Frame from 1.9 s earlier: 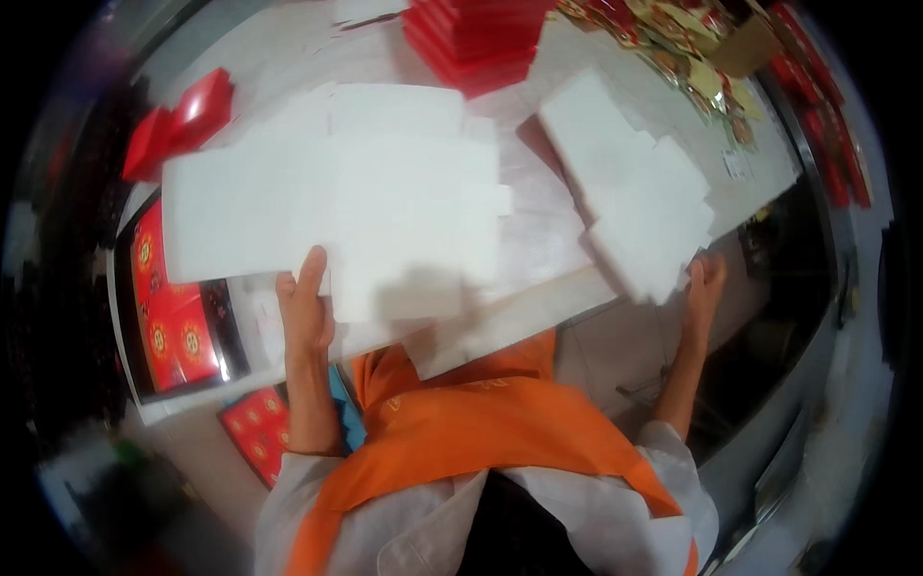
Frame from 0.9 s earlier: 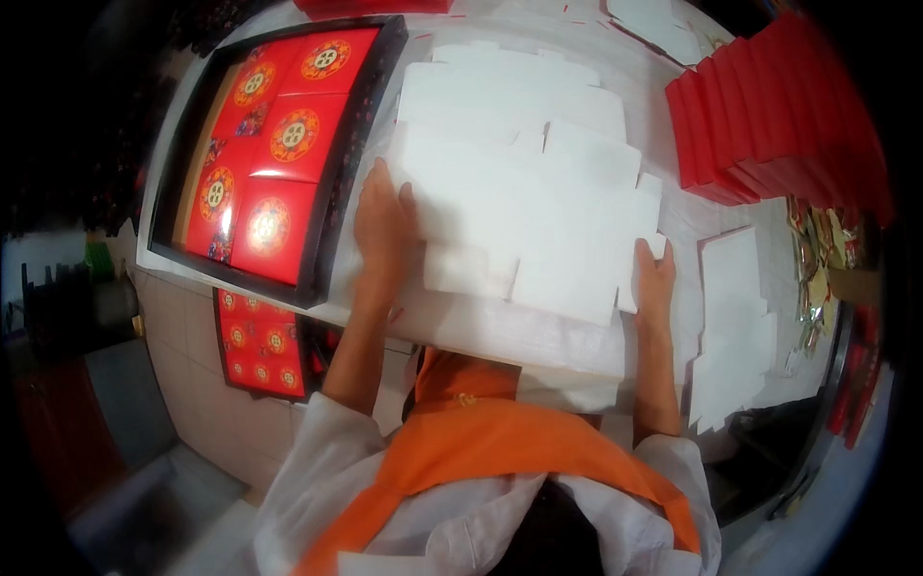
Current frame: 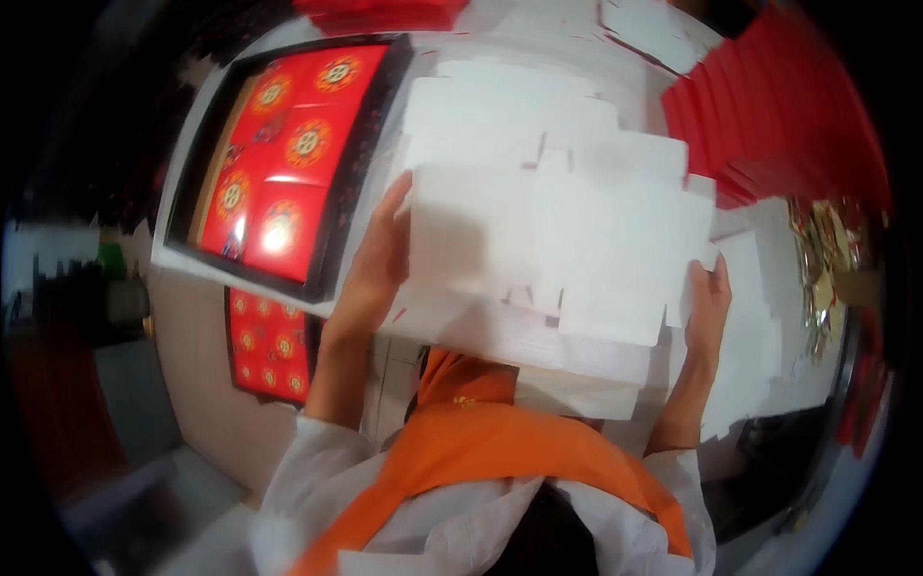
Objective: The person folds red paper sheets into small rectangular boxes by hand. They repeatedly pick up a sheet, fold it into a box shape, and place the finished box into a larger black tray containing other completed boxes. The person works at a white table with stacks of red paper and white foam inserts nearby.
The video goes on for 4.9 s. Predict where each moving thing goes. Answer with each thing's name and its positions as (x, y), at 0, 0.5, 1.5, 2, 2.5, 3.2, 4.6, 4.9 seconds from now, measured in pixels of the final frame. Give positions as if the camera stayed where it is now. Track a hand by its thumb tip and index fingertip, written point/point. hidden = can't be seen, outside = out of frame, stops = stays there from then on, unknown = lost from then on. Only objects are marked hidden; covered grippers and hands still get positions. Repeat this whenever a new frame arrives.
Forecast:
red carton with white inside, folded from a flat blank: (555, 238) (577, 312) (561, 338) (561, 336) (561, 342) (555, 349) (549, 368) (553, 374)
left hand: (420, 224)/(416, 190) (549, 278)/(537, 273) (555, 330)/(551, 306) (552, 318)/(549, 305) (557, 329)/(554, 309) (565, 330)/(563, 322) (522, 325)/(523, 301) (520, 327)/(507, 317)
right hand: (697, 264)/(698, 244) (640, 308)/(639, 277) (602, 317)/(583, 293) (604, 316)/(583, 292) (602, 321)/(581, 301) (593, 344)/(586, 305) (612, 343)/(596, 319) (615, 340)/(611, 332)

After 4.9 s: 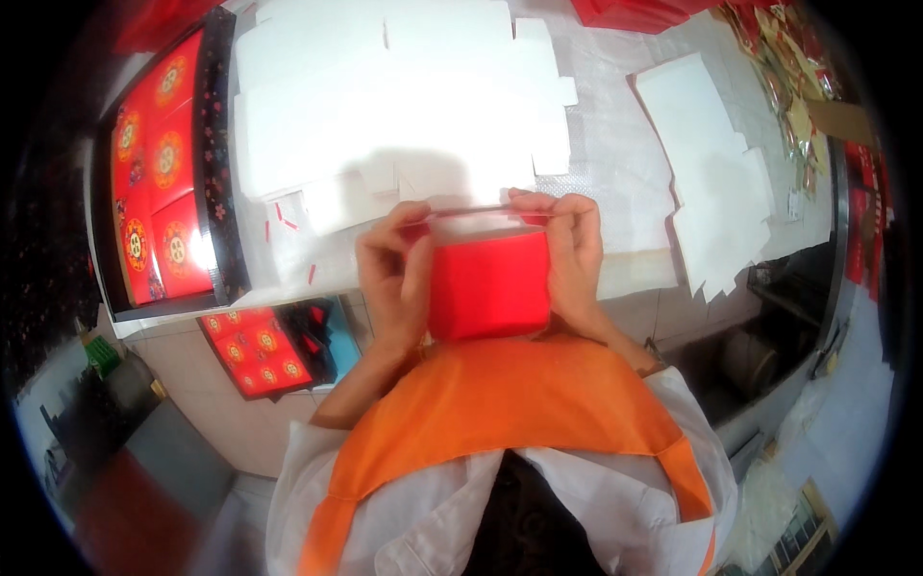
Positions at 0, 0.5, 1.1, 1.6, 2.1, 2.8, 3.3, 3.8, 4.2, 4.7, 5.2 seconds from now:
red carton with white inside, folded from a flat blank: (487, 279) (488, 282) (485, 279) (490, 286) (493, 287) (420, 135) (416, 150) (410, 154) (437, 154) (418, 144) (517, 314)
yellow wrapped pastry packet: hidden hidden hidden hidden hidden hidden (788, 152) (659, 139) (533, 144) (456, 74) hidden
left hand: (429, 240)/(407, 235) (447, 241)/(435, 228) (448, 244)/(446, 232) (450, 251)/(439, 254) (435, 250)/(418, 271) (360, 126)/(332, 95) (372, 154)/(325, 133) (360, 156)/(329, 129) (389, 153)/(355, 116) (365, 183)/(326, 157) (464, 323)/(437, 263)
right hand: (552, 214)/(545, 206) (549, 215)/(527, 210) (533, 224)/(524, 214) (535, 235)/(530, 240) (538, 254)/(533, 235) (728, 79)/(751, 70) (775, 131)/(795, 127) (682, 189)/(700, 130) (548, 175)/(515, 109) (581, 161)/(584, 74) (552, 264)/(545, 219)

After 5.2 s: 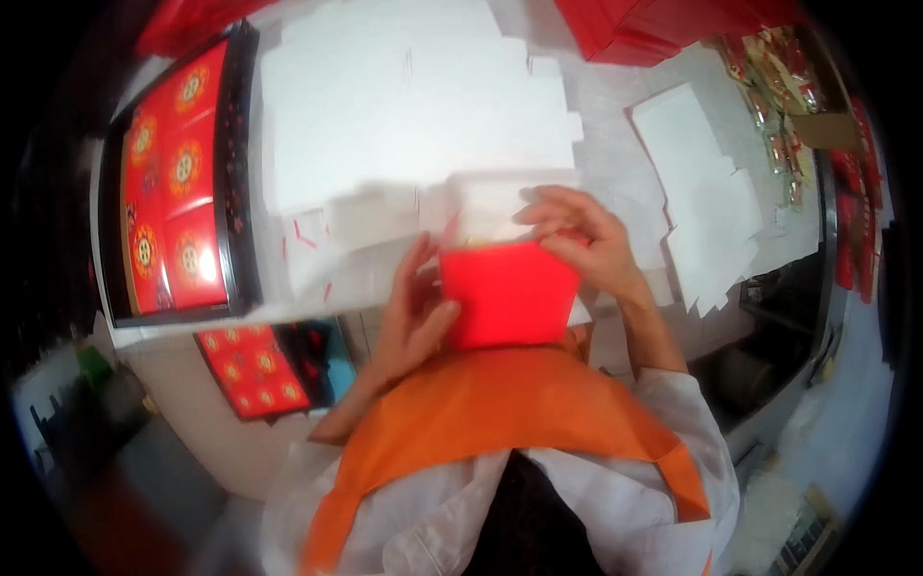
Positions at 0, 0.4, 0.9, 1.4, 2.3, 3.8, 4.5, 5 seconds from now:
red carton with white inside, folded from a flat blank: (508, 291) (491, 317) (496, 309) (496, 310) (498, 315) (170, 161) (111, 189) (114, 178)
left hand: (452, 302)/(426, 238) (436, 273)/(437, 270) (470, 273)/(455, 251) (457, 275)/(459, 269) (461, 277)/(462, 270) (208, 216)/(147, 156) (132, 200)/(104, 181) (131, 191)/(106, 174)
right hand: (543, 238)/(535, 193) (546, 266)/(542, 269) (543, 260)/(547, 243) (543, 262)/(533, 262) (541, 262)/(518, 267) (307, 59)/(298, 36) (332, 92)/(316, 71) (326, 89)/(311, 70)

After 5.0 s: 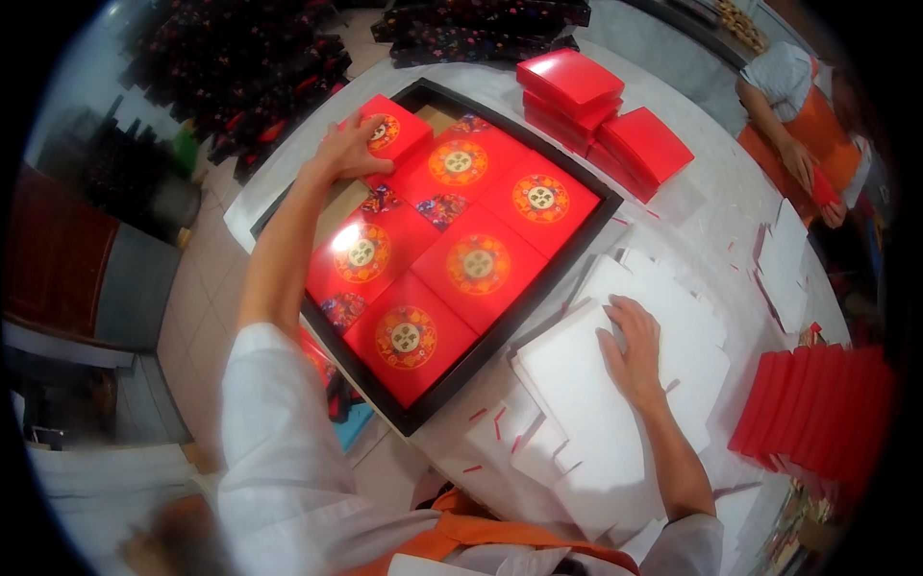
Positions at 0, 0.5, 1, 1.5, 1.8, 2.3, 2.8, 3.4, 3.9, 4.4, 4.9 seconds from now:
red carton with white inside, folded from a flat blank: (384, 135) (380, 139) (391, 145) (388, 141) (384, 146) (380, 145) (384, 144) (383, 147) (419, 122) (428, 117) (428, 117)
left hand: (386, 171)/(379, 118) (388, 176)/(384, 120) (390, 167)/(379, 132) (387, 166)/(375, 128) (390, 172)/(355, 167) (398, 183)/(365, 170) (393, 185)/(371, 176) (386, 179)/(367, 172) (410, 155)/(404, 150) (414, 161)/(407, 157) (541, 213)/(546, 177)
right hand: (605, 335)/(613, 311) (606, 332)/(609, 310) (608, 330)/(612, 310) (609, 332)/(611, 314) (613, 329)/(614, 310) (449, 144)/(454, 118) (438, 147)/(444, 141) (439, 146)/(438, 123) (520, 128)/(523, 135) (548, 149)/(544, 137) (698, 370)/(697, 352)

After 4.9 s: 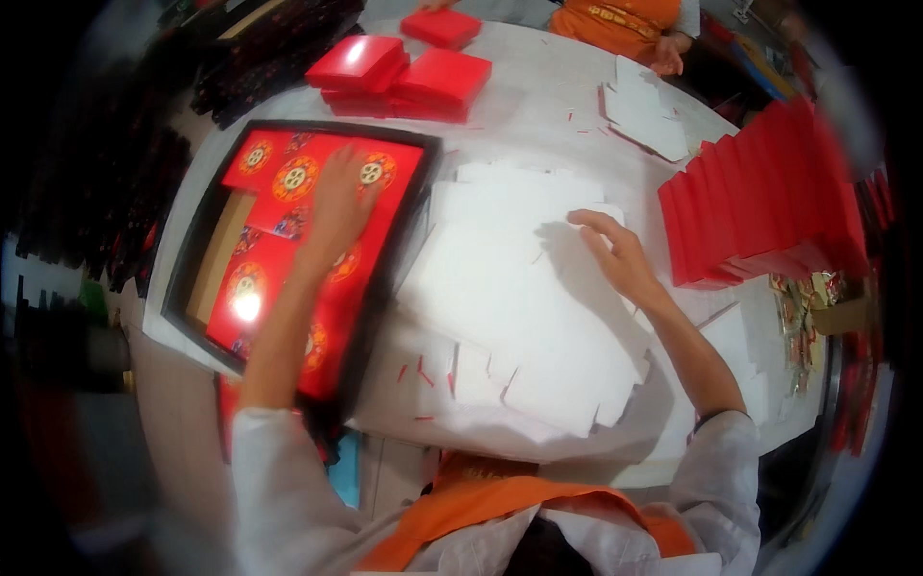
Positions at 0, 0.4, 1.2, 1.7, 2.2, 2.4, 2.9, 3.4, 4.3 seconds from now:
small red box with round gold emblem: (444, 76) (437, 81) (197, 230) (231, 314) (284, 253) (281, 248) (215, 237) (227, 229) (197, 236)
left hand: (369, 185)/(358, 154) (443, 110)/(459, 81) (152, 245)/(155, 242) (220, 257)/(231, 236) (340, 300)/(274, 254) (335, 280)/(271, 248) (198, 262)/(188, 269) (195, 242)/(202, 251) (199, 259)/(182, 269)
right hand: (582, 235)/(572, 221) (558, 239)/(551, 224) (426, 194)/(414, 174) (364, 229)/(354, 213) stops

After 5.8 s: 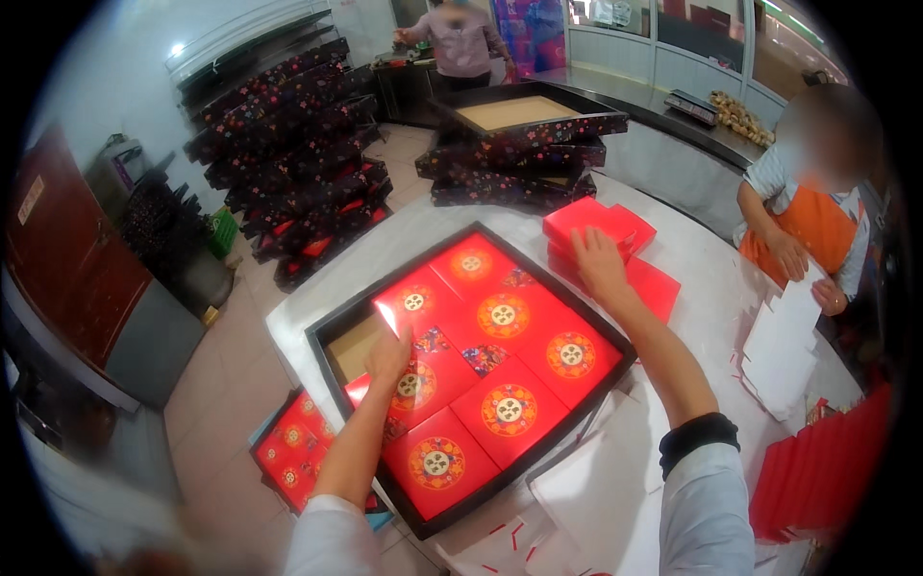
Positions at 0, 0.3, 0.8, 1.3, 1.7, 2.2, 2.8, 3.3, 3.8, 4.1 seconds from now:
small red box with round gold emblem: (587, 228) (596, 215) (527, 441) (484, 408) (346, 335) (407, 421) (427, 395) (337, 332) (355, 330) (356, 328)
left hand: (409, 327)/(391, 334) (404, 322)/(386, 322) (497, 430)/(478, 394) (454, 405)/(436, 371) (325, 341)/(313, 332) (402, 386)/(408, 354) (409, 391)/(371, 354) (324, 330)/(293, 313) (345, 332)/(320, 322) (337, 334)/(326, 329)
right hand: (585, 261)/(577, 229) (618, 244)/(615, 207) (564, 379)/(559, 342) (539, 395)/(540, 353) (533, 383)/(538, 355) (518, 398)/(527, 357) (503, 383)/(511, 351) (550, 383)/(555, 358) (551, 382)/(553, 364) (546, 384)/(549, 370)

